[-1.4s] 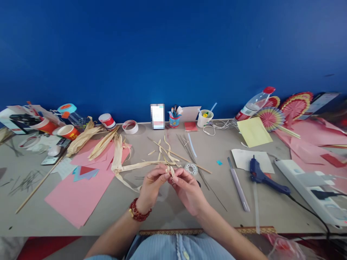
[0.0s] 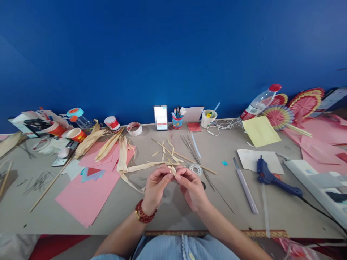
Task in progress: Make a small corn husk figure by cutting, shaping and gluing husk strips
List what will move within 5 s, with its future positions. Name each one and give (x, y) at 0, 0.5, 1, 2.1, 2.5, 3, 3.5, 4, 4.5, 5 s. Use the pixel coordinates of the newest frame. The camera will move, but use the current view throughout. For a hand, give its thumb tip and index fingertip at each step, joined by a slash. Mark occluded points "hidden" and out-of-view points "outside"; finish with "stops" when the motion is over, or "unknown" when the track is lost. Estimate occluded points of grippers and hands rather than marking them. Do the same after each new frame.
right hand: (177, 176)/(178, 177) (177, 177)/(179, 177) (176, 175)/(178, 176) (175, 174)/(179, 175) (176, 174)/(177, 174) (177, 176)/(173, 173) (177, 178)/(172, 174) (179, 178)/(172, 174) (182, 178)/(173, 172) (181, 177)/(176, 176)

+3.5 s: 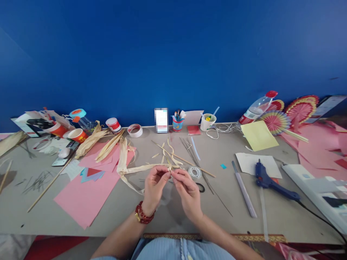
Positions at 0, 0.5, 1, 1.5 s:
left hand: (168, 173)/(167, 171) (169, 173)/(170, 177) (169, 175)/(170, 179) (170, 177)/(172, 179)

